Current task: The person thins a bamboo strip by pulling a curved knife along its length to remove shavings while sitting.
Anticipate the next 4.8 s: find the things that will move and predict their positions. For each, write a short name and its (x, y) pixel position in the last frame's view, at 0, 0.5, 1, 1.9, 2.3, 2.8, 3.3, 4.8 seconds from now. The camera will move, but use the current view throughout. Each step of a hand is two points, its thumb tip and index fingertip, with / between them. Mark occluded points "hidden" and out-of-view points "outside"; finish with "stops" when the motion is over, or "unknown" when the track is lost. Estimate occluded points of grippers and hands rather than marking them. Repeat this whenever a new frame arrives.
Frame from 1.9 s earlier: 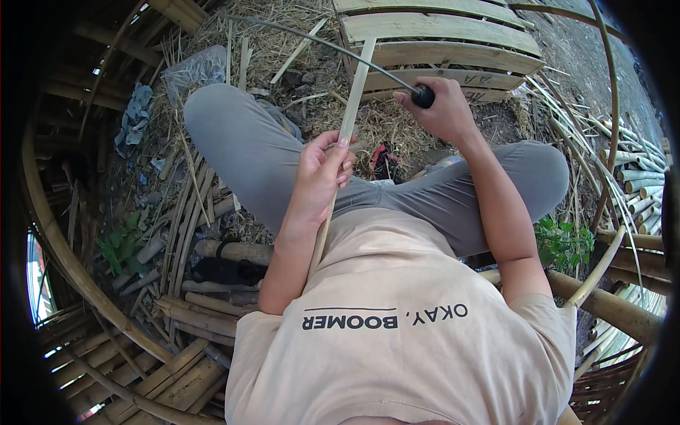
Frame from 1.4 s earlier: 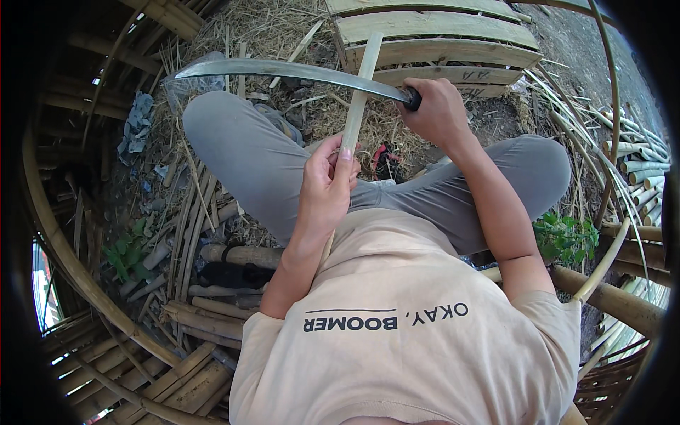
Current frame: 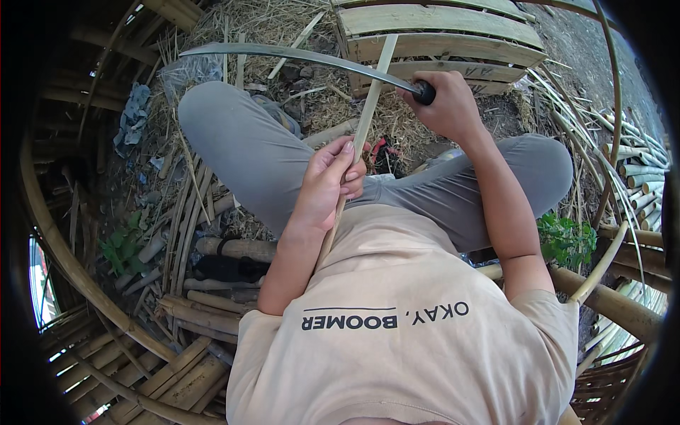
curved knife with black handle: (319, 57) (317, 79) (346, 25) (303, 98) (304, 98) (308, 98) (437, 21) (313, 91)
left hand: (351, 145)/(367, 146) (350, 144)/(368, 147) (349, 149)/(365, 151) (344, 125)/(358, 128) (349, 124)/(362, 125) (351, 124)/(364, 124) (343, 149)/(359, 151) (356, 130)/(368, 126)
right hand: (401, 91)/(416, 89) (409, 97)/(417, 91) (425, 66)/(434, 61) (380, 125)/(388, 116) (395, 120)/(391, 105) (397, 107)/(401, 100) (462, 50)/(471, 53) (401, 95)/(406, 88)

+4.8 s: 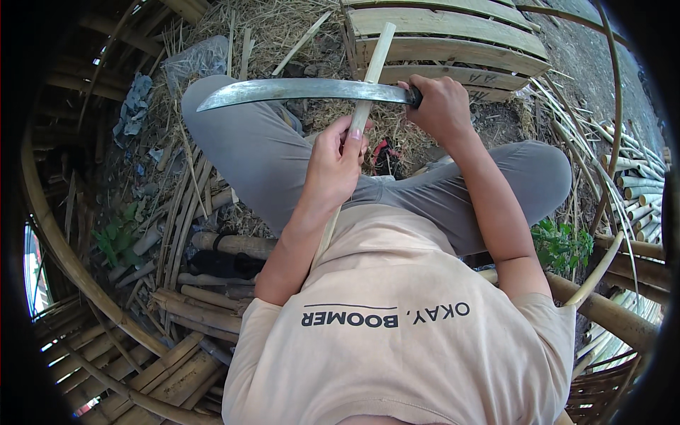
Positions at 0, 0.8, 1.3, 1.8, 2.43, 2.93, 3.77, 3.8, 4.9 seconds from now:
curved knife with black handle: (321, 88) (313, 102) (305, 113) (395, 23) (452, 14) (401, 33) (404, 66) (403, 66) (381, 75)
long thin bamboo strip: (354, 136) (350, 149) (353, 144) (370, 144) (327, 144) (342, 136) (405, 117) (405, 117) (413, 121)
left hand: (363, 129)/(374, 126) (350, 130)/(369, 131) (351, 130)/(363, 129) (362, 141)/(376, 139) (325, 137)/(343, 132) (347, 117)/(359, 124) (406, 106)/(415, 119) (406, 108)/(416, 121) (417, 102)/(424, 117)
right hand: (408, 97)/(413, 91) (388, 121)/(403, 118) (398, 126)/(397, 115) (443, 74)/(456, 69) (478, 62)/(492, 68) (463, 82)/(481, 84) (466, 137)/(478, 136) (466, 138)/(479, 137) (440, 118)/(458, 123)

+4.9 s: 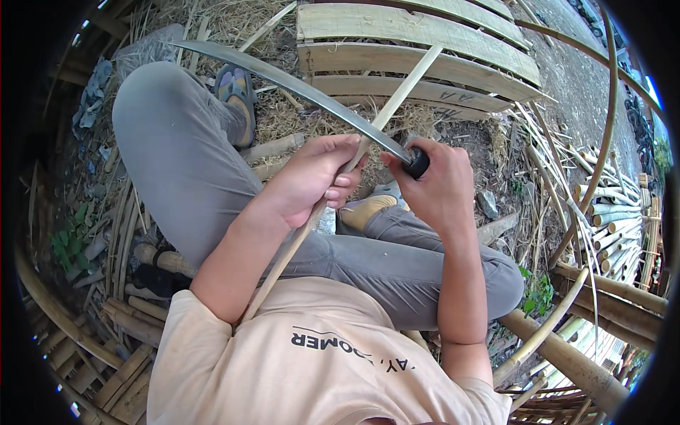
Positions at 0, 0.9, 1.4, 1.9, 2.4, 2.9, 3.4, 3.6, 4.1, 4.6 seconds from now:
curved knife with black handle: (319, 98) (315, 119) (307, 122) (397, 66) (319, 96) (305, 130) (320, 115) (432, 62) (366, 80) (335, 106)
long thin bamboo strip: (350, 166) (346, 181) (345, 180) (351, 179) (348, 174) (356, 179) (350, 176) (363, 186) stops
left hand: (360, 139)/(365, 161) (354, 162)/(358, 179) (351, 161)/(354, 176) (354, 159)/(364, 179) (347, 157)/(357, 174) (359, 164)/(370, 182) (353, 161)/(365, 178) (361, 172)/(372, 189) (367, 174)/(378, 190) (367, 175)/(372, 188)
right hand: (389, 161)/(412, 167) (378, 174)/(393, 172) (383, 160)/(390, 165) (426, 148)/(433, 156) (378, 168)/(390, 173) (387, 168)/(397, 173) (403, 160)/(411, 160) (452, 139)/(458, 146) (398, 157)/(411, 168) (408, 159)/(410, 155)

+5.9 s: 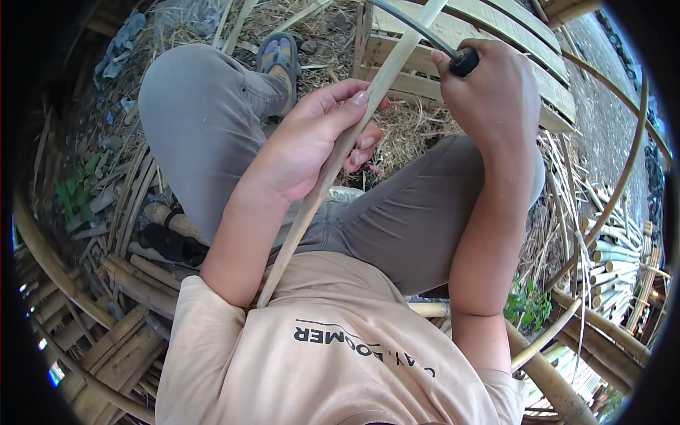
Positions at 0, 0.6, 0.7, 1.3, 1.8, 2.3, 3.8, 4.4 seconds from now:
curved knife with black handle: (402, 17) (386, 39) (389, 44) (367, 70) (414, 48) (409, 52) (325, 56) (428, 10)
long thin bamboo strip: (352, 130) (321, 149) (313, 153) (332, 168) (363, 179) (349, 168) (349, 161) (343, 162)
left hand: (369, 89)/(389, 98) (328, 120)/(345, 125) (324, 119)/(342, 124) (353, 128)/(364, 139) (377, 155)/(389, 168) (364, 144)/(374, 154) (362, 143)/(374, 151) (356, 143)/(369, 149)
right hand: (450, 64)/(462, 63) (459, 118)/(472, 113) (455, 126)/(469, 123) (439, 125)/(458, 123) (447, 128)/(465, 142) (424, 130)/(439, 138) (398, 120)/(411, 113) (467, 90)/(476, 94)

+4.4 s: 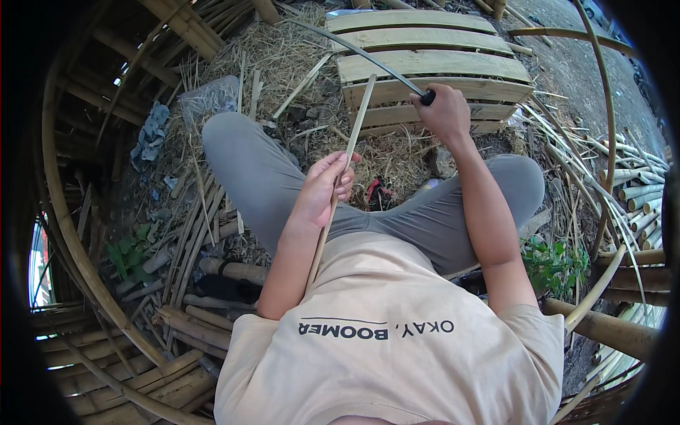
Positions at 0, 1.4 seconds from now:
curved knife with black handle: (367, 56) (333, 42)
left hand: (347, 157)/(357, 159) (347, 124)/(358, 126)
right hand: (415, 98)/(426, 98) (343, 73)/(364, 80)

